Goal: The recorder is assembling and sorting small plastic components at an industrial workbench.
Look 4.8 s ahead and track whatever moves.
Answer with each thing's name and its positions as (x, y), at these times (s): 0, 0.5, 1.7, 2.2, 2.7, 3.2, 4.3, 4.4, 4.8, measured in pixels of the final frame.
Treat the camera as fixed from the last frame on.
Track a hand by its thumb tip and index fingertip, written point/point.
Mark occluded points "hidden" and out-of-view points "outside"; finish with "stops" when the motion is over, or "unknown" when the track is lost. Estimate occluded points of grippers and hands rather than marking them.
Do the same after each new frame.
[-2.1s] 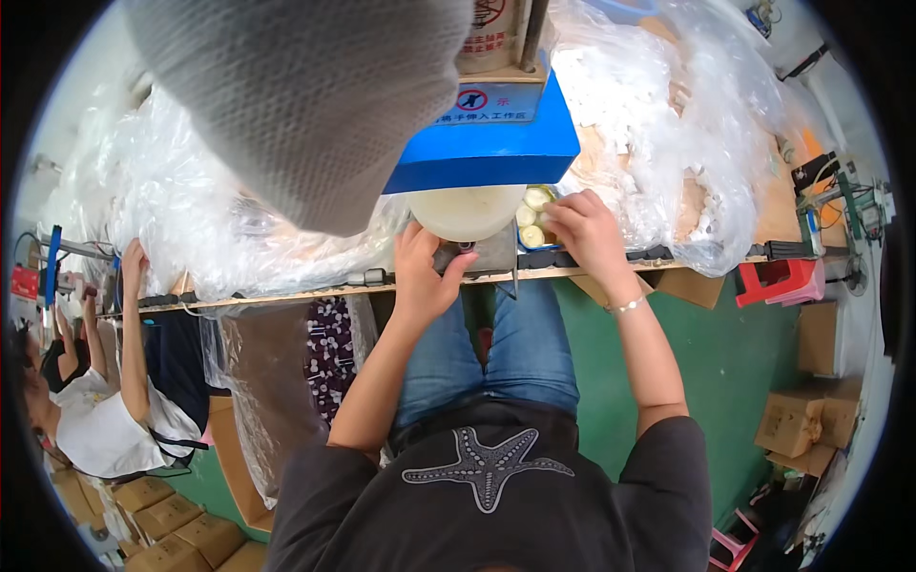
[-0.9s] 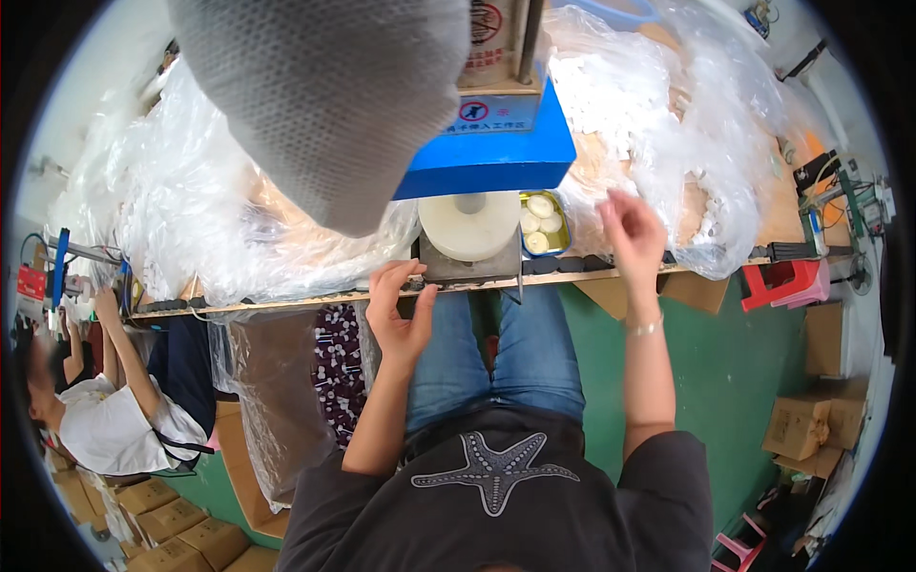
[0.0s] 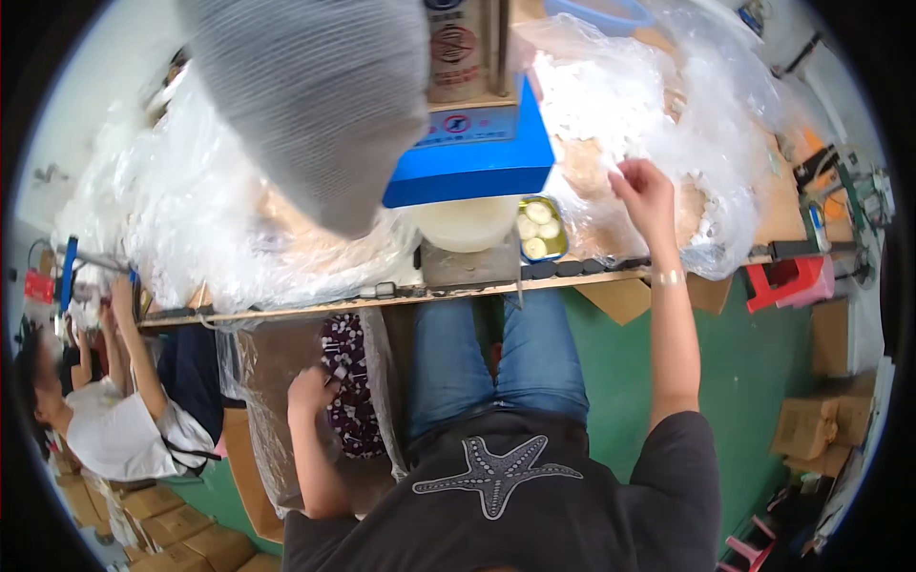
maroon plastic tube: hidden hidden (342, 224) (387, 260) (414, 264) (467, 260) stops
small white plastic insert: hidden hidden (492, 256) (474, 261) (469, 260) hidden hidden hidden hidden
small white plastic insert: hidden hidden hidden hidden hidden hidden (560, 220) (548, 226) (504, 247)
left hand: (339, 387)/(327, 381) (363, 353)/(356, 347) (351, 230)/(342, 220) (388, 268)/(378, 244) (418, 274)/(404, 245) (483, 260)/(469, 241) (471, 267)/(467, 252) stops
right hand: (612, 177)/(616, 175) (632, 294)/(642, 297) (494, 258)/(491, 234) (483, 261)/(472, 246) (480, 260)/(465, 248) (580, 192)/(581, 181) (569, 233)/(567, 225) (559, 233)/(556, 226) (511, 242)/(506, 231)

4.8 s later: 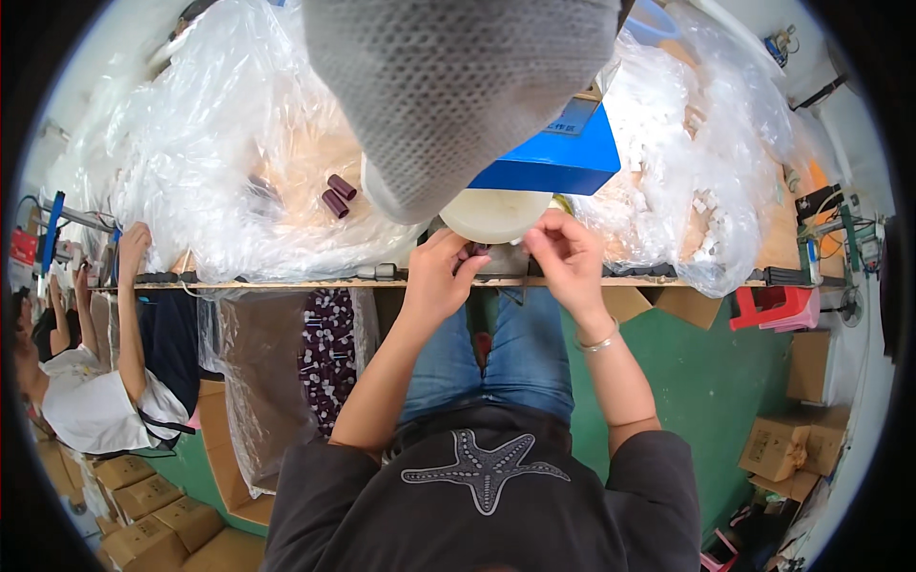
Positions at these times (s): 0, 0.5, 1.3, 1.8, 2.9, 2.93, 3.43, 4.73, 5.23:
maroon plastic tube: (472, 252) (474, 252) (479, 248) (385, 286) hidden hidden hidden hidden hidden
maroon plastic tube: (335, 203) (335, 203) (335, 203) (335, 203) (331, 217) (334, 219) (452, 248) (476, 248) (478, 248)
small white plastic insert: (520, 240) (482, 244) (483, 242) (395, 272) hidden hidden hidden hidden hidden
small white plastic insert: hidden hidden hidden hidden hidden hidden hidden (544, 229) (533, 244)
left hand: (482, 258)/(480, 237) (476, 259)/(480, 234) (483, 254)/(480, 231) (398, 291)/(392, 267) (336, 225)/(327, 199) (344, 227)/(333, 200) (483, 246)/(478, 231) (482, 257)/(480, 233) (479, 258)/(481, 235)
right hand: (528, 236)/(524, 224) (482, 248)/(496, 246) (578, 157)/(574, 141) (602, 163)/(593, 148) (482, 259)/(491, 252) (481, 259)/(490, 251) (688, 196)/(689, 192) (556, 233)/(548, 211) (544, 245)/(536, 223)

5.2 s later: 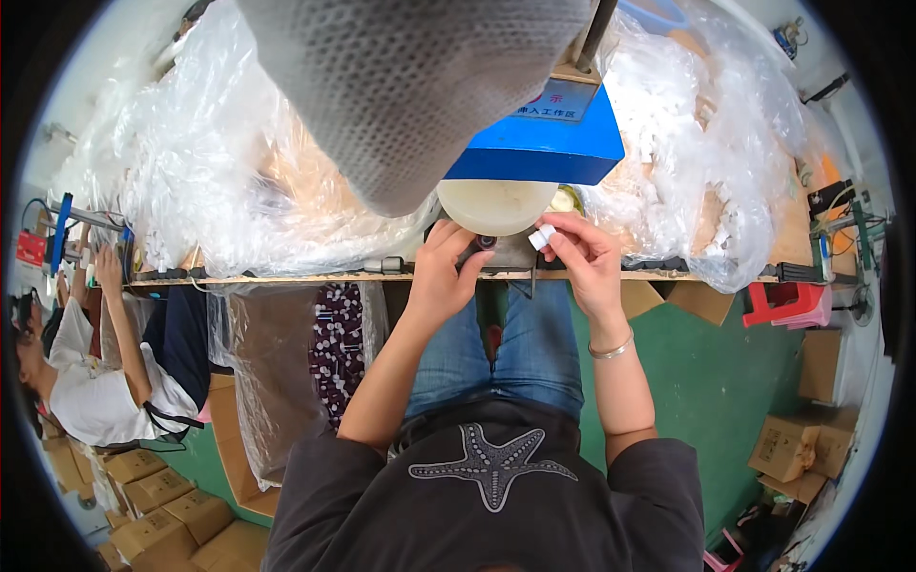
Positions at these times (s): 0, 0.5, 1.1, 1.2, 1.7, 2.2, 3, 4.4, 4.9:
maroon plastic tube: (485, 242) (484, 242) (472, 252) (464, 255) (641, 283) (658, 156) (506, 283) (483, 243) (485, 247)
small white plastic insert: (541, 237) (548, 236) (573, 253) (591, 262) (660, 367) (667, 343) (638, 326) (595, 287) (518, 239)
left hand: (487, 252)/(488, 228) (484, 252)/(487, 230) (484, 246)/(478, 234) (488, 240)/(482, 234) (651, 295)/(648, 311) (651, 155)/(660, 151) (516, 274)/(514, 260) (496, 254)/(490, 220) (496, 248)/(480, 238)
right hand: (552, 238)/(544, 216) (557, 237)/(553, 214) (584, 255)/(580, 235) (600, 263)/(597, 243) (668, 367)/(667, 357) (677, 347)/(676, 336) (648, 328)/(645, 317) (605, 288)/(600, 270) (516, 235)/(529, 199)

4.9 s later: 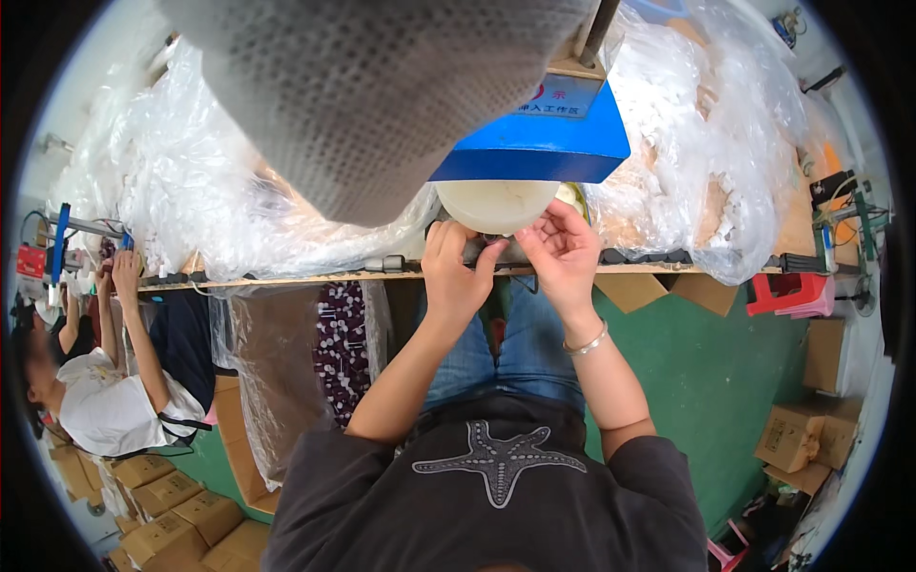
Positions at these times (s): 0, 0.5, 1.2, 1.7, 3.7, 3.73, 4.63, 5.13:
maroon plastic tube: (353, 173) (353, 173) (353, 173) (353, 173) (363, 177) (369, 186) (483, 236) (475, 237)
small white plastic insert: (521, 233) (520, 226) (506, 229) (490, 231) hidden hidden hidden hidden
left hand: (499, 243)/(482, 232) (500, 240)/(482, 219) (496, 242)/(487, 219) (488, 245)/(485, 221) (366, 193)/(364, 167) (372, 199)/(369, 173) (498, 246)/(487, 227) (491, 244)/(489, 222)
right hand: (519, 229)/(531, 192) (515, 219)/(525, 182) (514, 224)/(522, 187) (493, 244)/(498, 225) (490, 244)/(497, 237) (490, 246)/(496, 236) (586, 137)/(594, 135) (602, 147)/(604, 149)

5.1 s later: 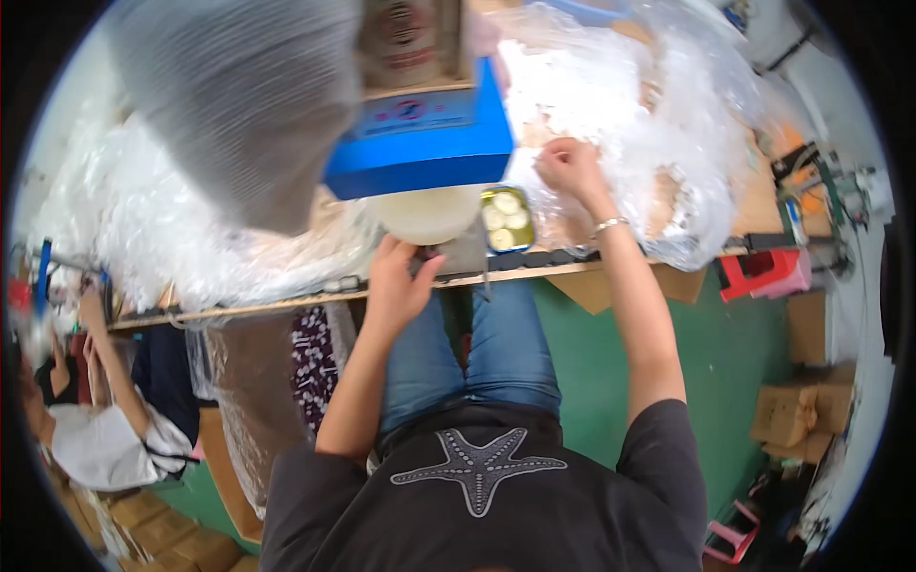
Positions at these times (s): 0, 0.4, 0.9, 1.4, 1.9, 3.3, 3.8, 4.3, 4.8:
small white plastic insert: hidden hidden hidden hidden hidden (468, 238) (436, 246) (441, 242) (445, 238)
left hand: (440, 259)/(436, 238) (432, 264)/(430, 239) (439, 259)/(427, 241) (441, 259)/(433, 241) (442, 260)/(430, 242) (445, 257)/(436, 237) (442, 259)/(434, 241) (400, 292)/(380, 268) (452, 253)/(436, 231)
right hand: (547, 155)/(550, 156) (671, 170)/(671, 174) (663, 172)/(669, 170) (582, 206)/(584, 187) (587, 212)/(593, 210) (477, 232)/(479, 222) (439, 248)/(445, 234) (514, 292)/(521, 259) (512, 319)/(510, 307)

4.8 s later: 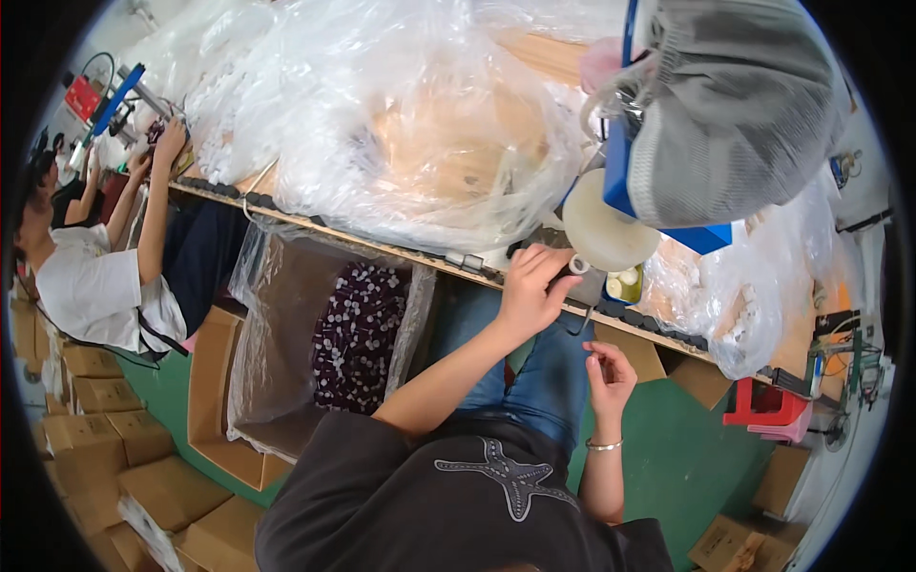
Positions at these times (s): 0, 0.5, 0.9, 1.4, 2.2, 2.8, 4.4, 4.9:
maroon plastic tube: hidden hidden hidden hidden hidden hidden (448, 174) (495, 258)
large clear plastic bag: (437, 129) (437, 129) (440, 131) (452, 117) (462, 122) (455, 126) (425, 109) (425, 109)
left hand: (578, 278)/(576, 254) (357, 281)/(334, 262) (475, 196)/(466, 161) (428, 128)/(406, 107) (401, 163)/(396, 125) (410, 137)/(414, 116) (447, 182)/(442, 154) (502, 271)/(495, 245)
right hand: (589, 356)/(592, 346) (557, 365)/(557, 353) (450, 286)/(449, 256) (425, 172)/(446, 155) (416, 147)/(427, 116) (406, 210)/(433, 152) (655, 234)/(658, 224) (578, 279)/(582, 274)

